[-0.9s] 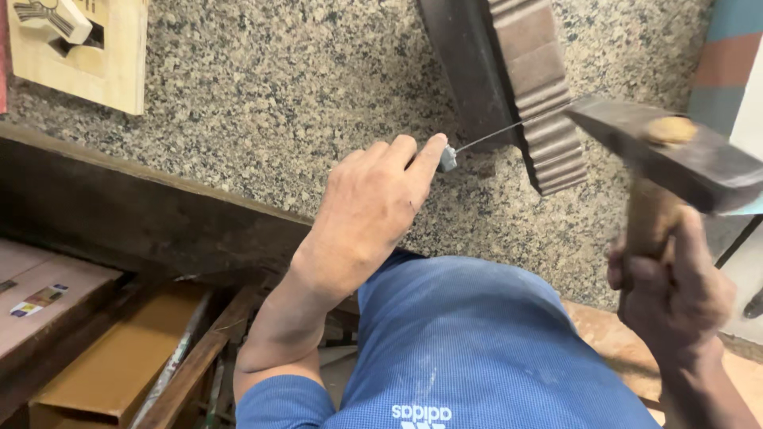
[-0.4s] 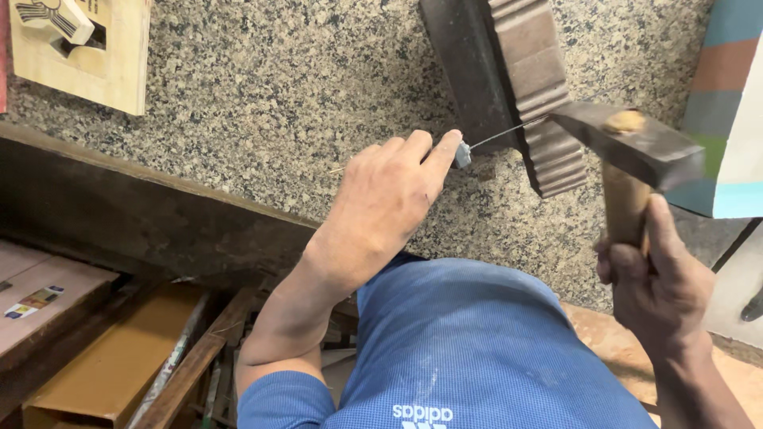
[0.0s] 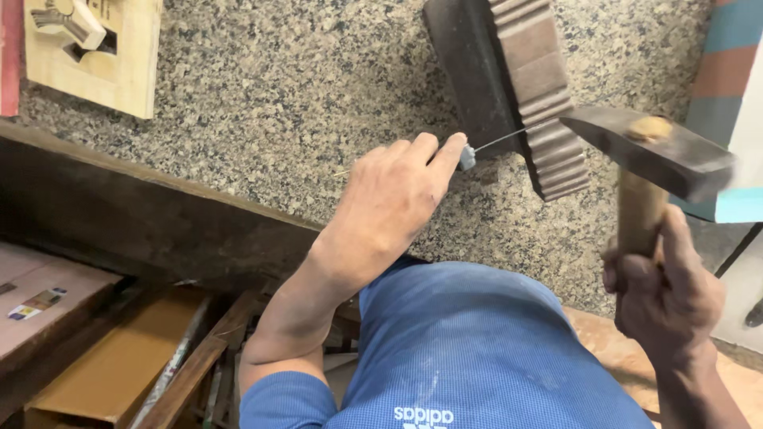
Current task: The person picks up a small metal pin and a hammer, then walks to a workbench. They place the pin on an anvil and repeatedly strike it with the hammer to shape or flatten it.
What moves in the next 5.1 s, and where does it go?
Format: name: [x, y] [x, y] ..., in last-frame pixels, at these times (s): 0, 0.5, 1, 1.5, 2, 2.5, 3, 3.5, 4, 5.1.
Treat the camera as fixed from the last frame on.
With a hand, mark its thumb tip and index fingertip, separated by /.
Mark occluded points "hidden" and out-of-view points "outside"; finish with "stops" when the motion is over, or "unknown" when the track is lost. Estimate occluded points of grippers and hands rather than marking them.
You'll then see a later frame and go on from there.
hammer with wooden handle: [644, 176] [640, 188] [614, 179] [649, 188] [618, 179] [631, 190] [651, 177] [599, 172] [599, 172] hidden
thin metal pin with small gray holder: [476, 150] [483, 147] [497, 142] [501, 139] [509, 137] [517, 133] [514, 130] [569, 243] [682, 397] hidden
left hand: [429, 174]/[455, 131] [437, 171]/[465, 127] [453, 162]/[478, 120] [461, 159]/[486, 116] [469, 156]/[495, 113] [481, 153]/[503, 114] [491, 144]/[511, 100] [552, 264]/[587, 233] [682, 415]/[696, 412] outside
right hand: [635, 252]/[667, 207] [628, 256]/[661, 217] [619, 257]/[645, 213] [632, 259]/[664, 218] [619, 260]/[655, 222] [612, 257]/[643, 212] [616, 228]/[661, 193] [572, 272]/[617, 225] [660, 412]/[668, 375] outside

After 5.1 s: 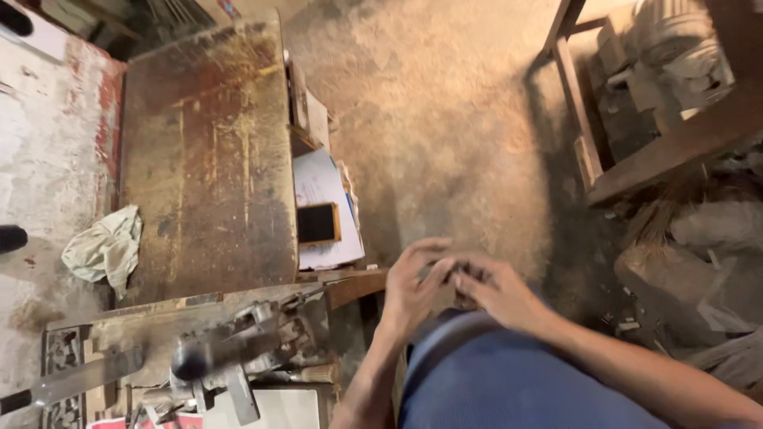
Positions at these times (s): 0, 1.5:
left hand: [444, 267]/[444, 261] outside
right hand: [457, 284]/[444, 271] outside

